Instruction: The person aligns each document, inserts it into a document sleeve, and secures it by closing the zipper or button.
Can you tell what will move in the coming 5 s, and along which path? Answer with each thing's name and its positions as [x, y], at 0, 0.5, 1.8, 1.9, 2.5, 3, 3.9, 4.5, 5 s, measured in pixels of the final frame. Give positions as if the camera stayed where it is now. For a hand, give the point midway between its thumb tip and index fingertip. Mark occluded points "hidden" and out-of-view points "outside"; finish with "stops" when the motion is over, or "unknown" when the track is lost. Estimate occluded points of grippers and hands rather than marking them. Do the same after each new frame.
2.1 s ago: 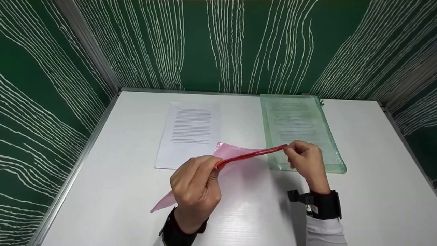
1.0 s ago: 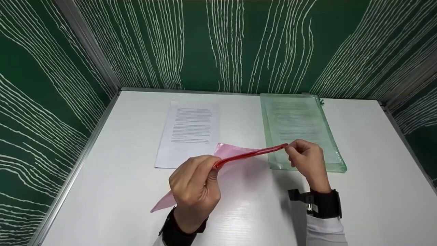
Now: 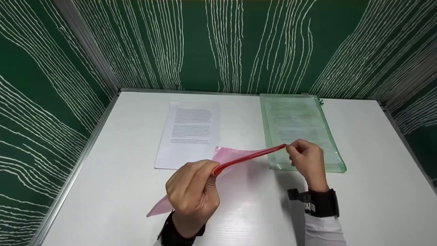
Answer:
pink mesh document sleeve with red zipper: [227, 176] [227, 178] [224, 177] [224, 177] [225, 178] [230, 184] [240, 149] [264, 127] [273, 115]
left hand: [227, 165] [226, 165] [224, 161] [223, 160] [229, 161] [241, 166] [212, 137] [211, 125] [227, 137]
right hand: [297, 148] [298, 148] [297, 148] [296, 148] [291, 146] [263, 171] [285, 152] [305, 142] [306, 137]

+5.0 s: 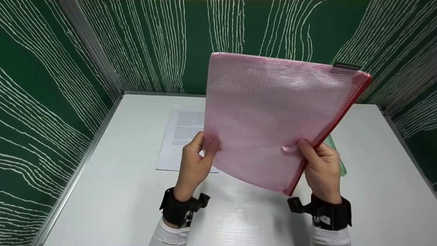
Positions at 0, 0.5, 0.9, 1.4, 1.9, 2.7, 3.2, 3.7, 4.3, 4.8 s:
pink mesh document sleeve with red zipper: [273, 118] [267, 123] [269, 129] [268, 137] [267, 147] [260, 160] [249, 156] [237, 150] stops
left hand: [228, 139] [231, 143] [235, 144] [238, 143] [242, 149] [240, 153] [231, 154] [219, 148] [214, 146] [209, 147]
right hand: [305, 140] [305, 138] [308, 139] [309, 138] [307, 137] [297, 141] [290, 150] [282, 160] [283, 167] [282, 164]

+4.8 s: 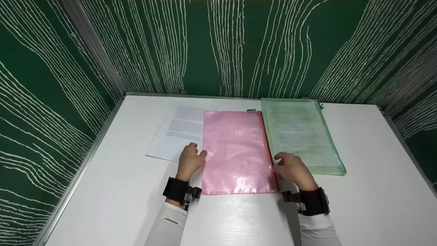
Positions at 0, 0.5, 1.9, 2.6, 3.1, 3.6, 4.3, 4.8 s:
stack of white printed pages: [186, 133] [186, 133] [186, 133] [185, 132] [185, 132] [185, 132] [182, 127] [175, 120]
left hand: [210, 147] [189, 144] [170, 144] [168, 143] [166, 136] [162, 137] [161, 132] [153, 128]
right hand: [281, 163] [234, 159] [202, 163] [203, 163] stops

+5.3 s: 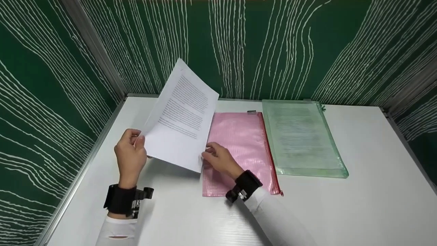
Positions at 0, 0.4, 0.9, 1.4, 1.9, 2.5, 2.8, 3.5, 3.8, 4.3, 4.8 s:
stack of white printed pages: [182, 116] [205, 118] [243, 116] [262, 114] [266, 114] [265, 119] [271, 117] [278, 125] [284, 129] [300, 128] [312, 126]
left hand: [151, 134] [173, 137] [208, 136] [222, 145] [224, 154] [226, 148] [230, 148] [240, 159] [249, 163] [257, 178] [283, 186]
right hand: [211, 150] [238, 148] [275, 143] [295, 142] [299, 142] [297, 146] [298, 142] [311, 141] [320, 143] [335, 144] [343, 143]

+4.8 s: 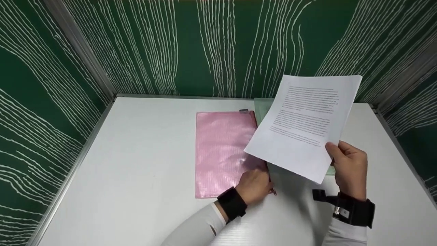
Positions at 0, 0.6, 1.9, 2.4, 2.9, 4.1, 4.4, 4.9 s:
pink mesh document sleeve with red zipper: [229, 152] [223, 155] [200, 143] [197, 140] [197, 139] [203, 143] stops
stack of white printed pages: [303, 124] [301, 127] [294, 130] [288, 139] [279, 148] [277, 143] [273, 143] [265, 144]
left hand: [276, 185] [269, 178] [223, 158] [215, 154] [215, 153] [220, 158] [223, 157] [226, 155]
right hand: [334, 141] [333, 141] [330, 142] [332, 144] [321, 147] [317, 143] [312, 143] [303, 143]

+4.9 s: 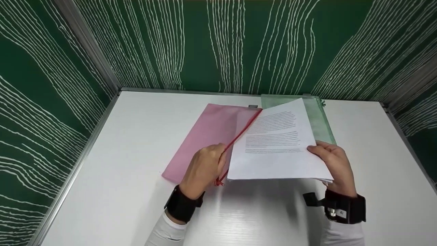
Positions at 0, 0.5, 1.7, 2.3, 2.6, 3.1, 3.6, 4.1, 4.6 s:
stack of white printed pages: [273, 142] [272, 140] [273, 141] [272, 143] [269, 143] [259, 143] [254, 145] [252, 146] [249, 147]
left hand: [233, 153] [237, 158] [236, 174] [240, 162] [240, 162] [240, 163] [236, 160] [236, 158] [241, 158]
right hand: [314, 142] [314, 141] [314, 142] [313, 143] [311, 142] [296, 143] [289, 148] [286, 148] [280, 149]

